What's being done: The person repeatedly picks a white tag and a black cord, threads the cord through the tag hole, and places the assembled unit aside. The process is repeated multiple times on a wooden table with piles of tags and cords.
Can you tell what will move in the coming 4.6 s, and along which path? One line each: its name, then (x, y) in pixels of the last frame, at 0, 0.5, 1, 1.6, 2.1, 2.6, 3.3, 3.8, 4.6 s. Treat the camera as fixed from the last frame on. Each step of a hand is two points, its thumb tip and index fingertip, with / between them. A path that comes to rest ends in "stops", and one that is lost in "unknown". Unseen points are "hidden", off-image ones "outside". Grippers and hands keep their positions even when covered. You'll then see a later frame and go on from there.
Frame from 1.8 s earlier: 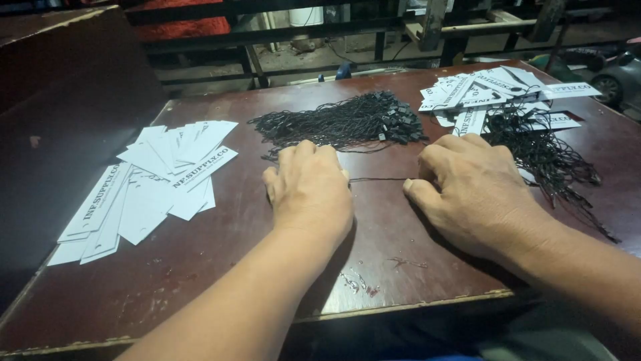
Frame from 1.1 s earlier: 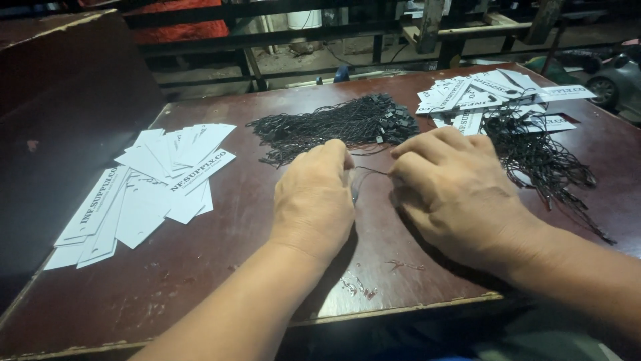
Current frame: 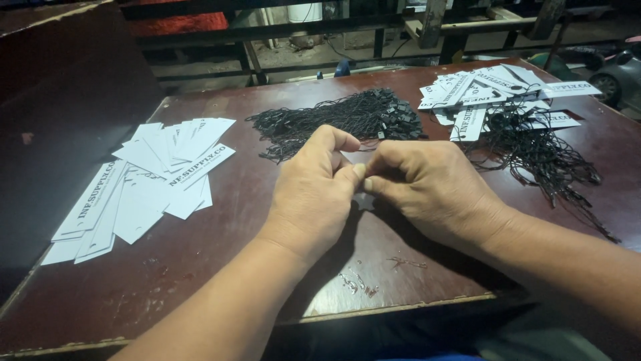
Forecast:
white printed paper tag: (202, 166) (202, 166) (202, 166) (202, 166) (202, 166) (202, 166) (206, 175) (214, 178) (200, 177)
left hand: (359, 167)/(360, 157) (353, 159)/(353, 171) (360, 168)/(356, 186) (358, 168)/(354, 186) (348, 164)/(339, 182) (220, 172)/(198, 169) (204, 171)/(180, 176) (206, 165)/(191, 177) (212, 158)/(198, 169)
right hand: (366, 186)/(371, 187) (367, 164)/(381, 183) (367, 180)/(376, 185) (369, 184)/(375, 178) (365, 180)/(370, 181) (371, 171)/(377, 180) stops

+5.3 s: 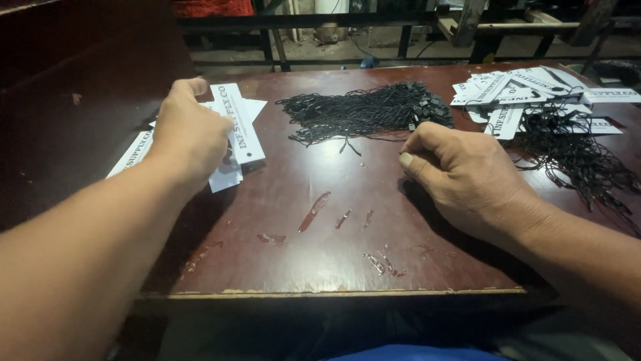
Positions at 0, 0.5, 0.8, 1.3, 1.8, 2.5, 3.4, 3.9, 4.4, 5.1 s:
white printed paper tag: (237, 123) (251, 143) (265, 147) (278, 125) (317, 154) (356, 170) (372, 167) (375, 173) stops
left hand: (220, 126)/(203, 87) (232, 152)/(249, 121) (241, 149)/(259, 129) (260, 145)/(260, 148) (288, 163)/(295, 177) (348, 167)/(367, 145) (372, 132)/(389, 134) (385, 138)/(387, 126) (386, 138)/(386, 128) (381, 148)/(381, 121)
right hand: (403, 158)/(407, 167) (403, 159)/(409, 167) (404, 160)/(409, 167) (404, 159)/(409, 167) (404, 159)/(409, 167) (398, 156)/(402, 160) (398, 136)/(396, 150) (395, 141)/(395, 150) stops

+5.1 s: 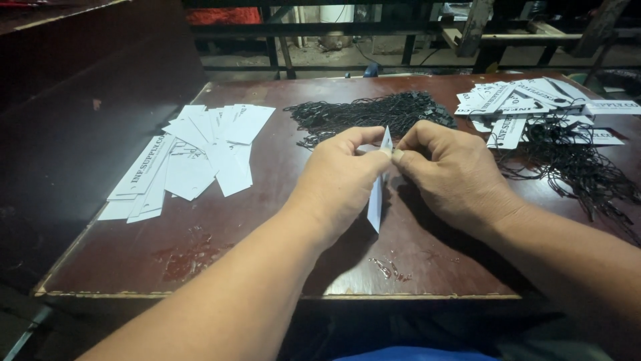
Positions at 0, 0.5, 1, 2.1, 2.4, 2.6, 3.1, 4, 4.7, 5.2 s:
left hand: (387, 158)/(387, 132) (389, 159)/(394, 139) (388, 159)/(399, 145) (387, 159)/(407, 157) (389, 159)/(411, 155) (388, 156)/(406, 151) (389, 158)/(407, 160) (381, 154)/(396, 152) (387, 163)/(413, 161) (385, 167)/(411, 152)

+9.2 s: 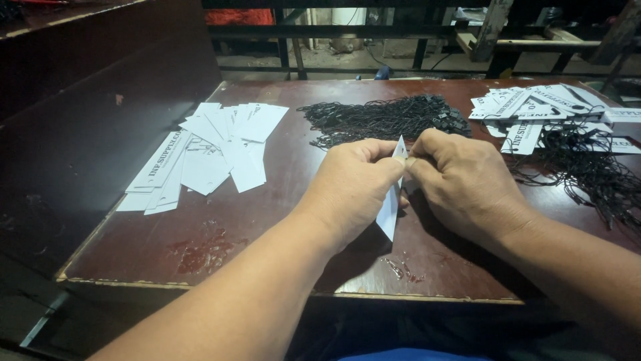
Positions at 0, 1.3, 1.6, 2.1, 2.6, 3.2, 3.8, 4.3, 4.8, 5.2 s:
white printed paper tag: (393, 191) (392, 190) (394, 190) (392, 191) (393, 192) (394, 194) (393, 193) (396, 208) (398, 209) (392, 211)
left hand: (400, 166)/(423, 162) (401, 164)/(416, 157) (406, 165)/(419, 161) (404, 165)/(420, 161) (405, 164)/(422, 164) (405, 169)/(424, 166) (414, 162)/(423, 163) (395, 157)/(394, 167) (398, 155)/(394, 170) (381, 161)/(393, 175)
right hand: (412, 160)/(417, 167) (407, 168)/(410, 174) (409, 168)/(410, 174) (413, 166)/(410, 170) (412, 162)/(412, 168) (413, 167)/(408, 168) (417, 160)/(411, 168) (402, 172)/(407, 171) (407, 174)/(410, 170) (400, 176)/(397, 131)

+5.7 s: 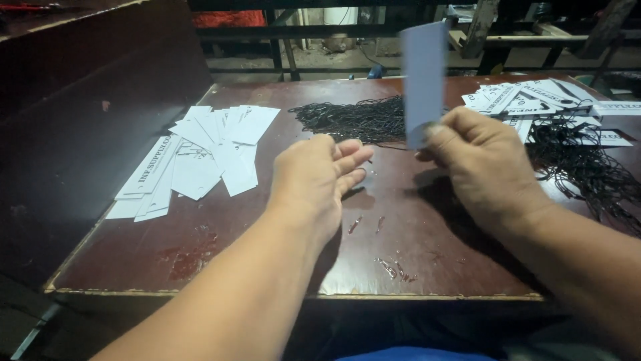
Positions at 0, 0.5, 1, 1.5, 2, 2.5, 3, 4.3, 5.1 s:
black cord: (393, 148) (364, 176) (381, 190) (396, 159) (395, 156) (417, 144) (433, 183) (448, 169) hidden
white printed paper tag: (424, 86) (383, 175) (384, 172) (391, 174) (410, 156) (429, 139) (422, 128) (477, 99) (564, 94)
left hand: (328, 154)/(334, 139) (329, 147)/(338, 140) (355, 139)/(342, 139) (379, 64)/(368, 66) (368, 41)/(350, 48) (354, 129)/(346, 135) (440, 131)/(435, 150) (436, 175)/(439, 194) (321, 161)/(326, 171)
right hand: (424, 131)/(423, 148) (381, 168)/(377, 152) (385, 187)/(393, 176) (387, 203)/(386, 181) (414, 174)/(423, 182) (453, 161)/(459, 150) (431, 188)/(440, 176) (475, 128)/(476, 141) (590, 70)/(597, 60)

